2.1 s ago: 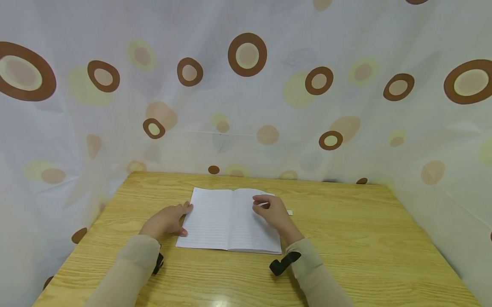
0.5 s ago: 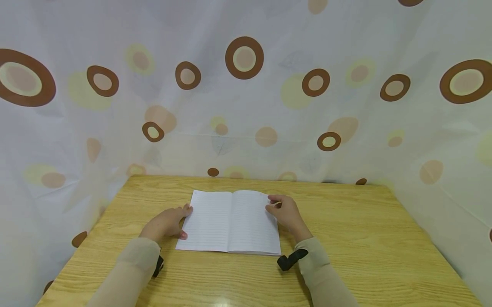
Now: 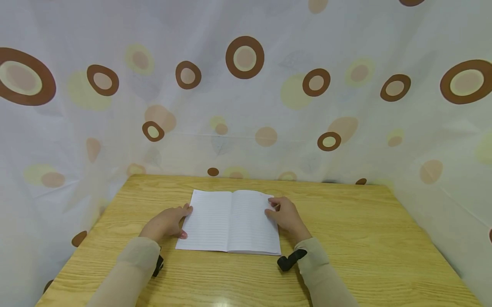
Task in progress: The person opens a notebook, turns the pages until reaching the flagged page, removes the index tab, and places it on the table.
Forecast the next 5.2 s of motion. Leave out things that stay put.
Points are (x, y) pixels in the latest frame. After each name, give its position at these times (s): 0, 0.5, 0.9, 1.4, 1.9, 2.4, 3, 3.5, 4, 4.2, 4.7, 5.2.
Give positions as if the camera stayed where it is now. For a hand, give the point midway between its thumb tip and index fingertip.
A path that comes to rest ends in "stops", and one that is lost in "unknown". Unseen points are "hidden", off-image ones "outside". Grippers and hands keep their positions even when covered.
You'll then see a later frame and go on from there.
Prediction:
right hand: (275, 203) (274, 206) (274, 208) (274, 203) (277, 197) (276, 199) (273, 199) (271, 201) (265, 197) (261, 198) (251, 203) (244, 208)

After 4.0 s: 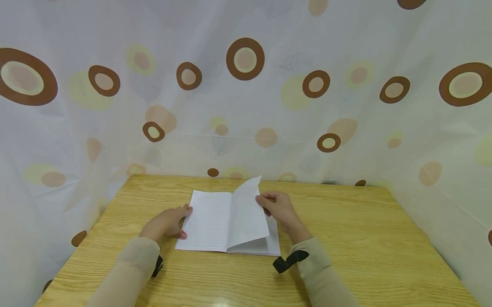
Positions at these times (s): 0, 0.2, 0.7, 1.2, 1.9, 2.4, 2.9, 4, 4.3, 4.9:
left hand: (200, 220) (201, 220) (201, 220) (201, 220) (200, 219) (200, 217) (200, 208) (201, 215) stops
right hand: (264, 198) (261, 199) (251, 203) (244, 209) (238, 214) (233, 217) (223, 229) (224, 231) (224, 231) (227, 227)

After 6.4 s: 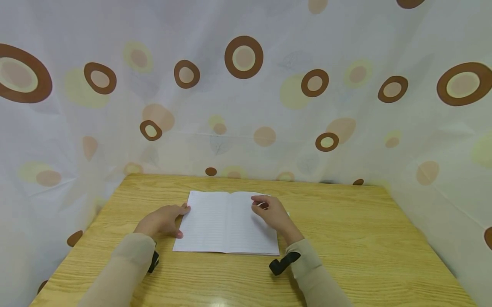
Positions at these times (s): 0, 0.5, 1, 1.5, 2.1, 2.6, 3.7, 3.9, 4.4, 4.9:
right hand: (260, 200) (266, 198) (272, 197) (274, 200) (274, 205) (274, 207) (276, 203) (276, 201) (276, 197) (272, 200)

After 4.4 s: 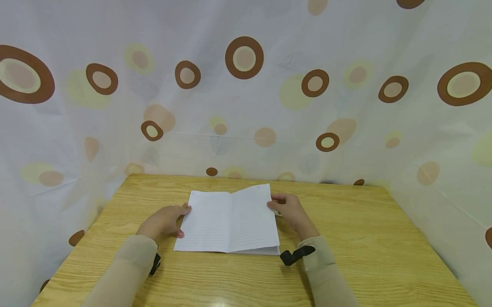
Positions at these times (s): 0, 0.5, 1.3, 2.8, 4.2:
left hand: (199, 219) (199, 219) (199, 219) (199, 219) (199, 203)
right hand: (276, 197) (272, 200) (265, 197) (240, 213) (232, 225)

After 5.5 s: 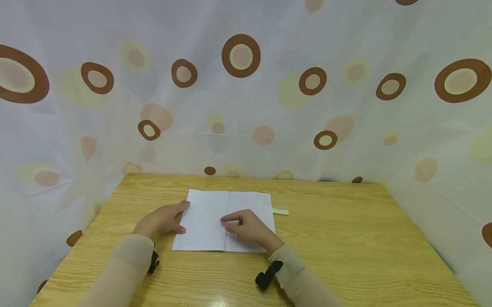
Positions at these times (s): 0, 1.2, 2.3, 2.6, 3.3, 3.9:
right hand: (232, 221) (258, 200) (271, 202) (273, 202) (273, 204) (272, 206)

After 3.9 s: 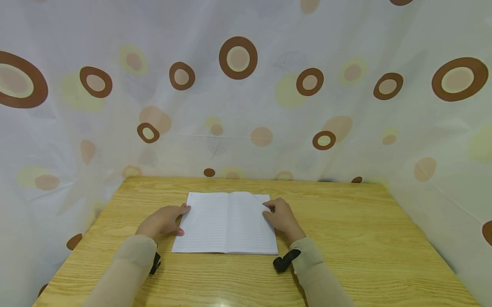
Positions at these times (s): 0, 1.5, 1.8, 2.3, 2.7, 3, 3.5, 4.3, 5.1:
right hand: (271, 207) (275, 198) (274, 199) (273, 197) (272, 196) (272, 195) (269, 196) (267, 195) (262, 196)

